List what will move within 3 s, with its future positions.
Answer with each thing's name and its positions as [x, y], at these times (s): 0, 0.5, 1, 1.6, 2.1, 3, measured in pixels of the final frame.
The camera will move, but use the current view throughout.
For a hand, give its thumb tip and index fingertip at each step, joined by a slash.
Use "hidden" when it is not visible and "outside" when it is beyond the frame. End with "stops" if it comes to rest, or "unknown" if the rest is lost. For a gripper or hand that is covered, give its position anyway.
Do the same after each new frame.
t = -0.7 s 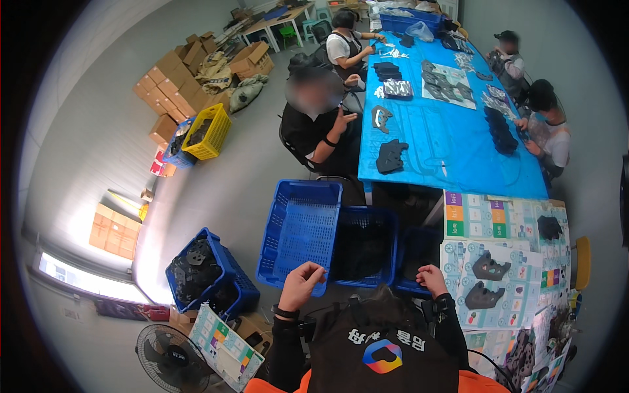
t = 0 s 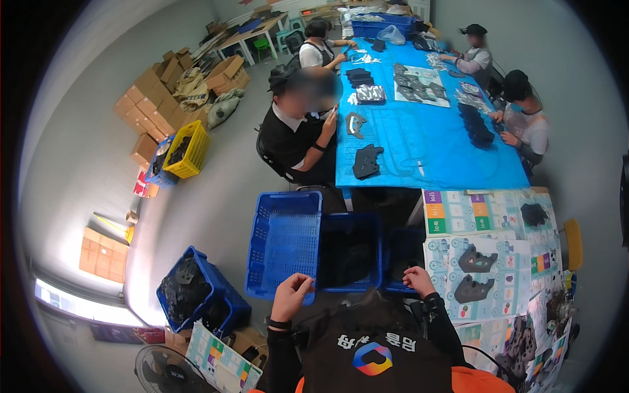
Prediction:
left hand: [310, 280]/[311, 283] [312, 280]/[313, 282] [309, 278]/[312, 271] [290, 262]/[325, 262] [317, 303]/[318, 296] [386, 383]/[390, 367]
right hand: [408, 276]/[405, 273] [407, 283]/[405, 283] [403, 271]/[404, 259] [322, 308]/[311, 289] [367, 338]/[365, 328] outside/[485, 373]

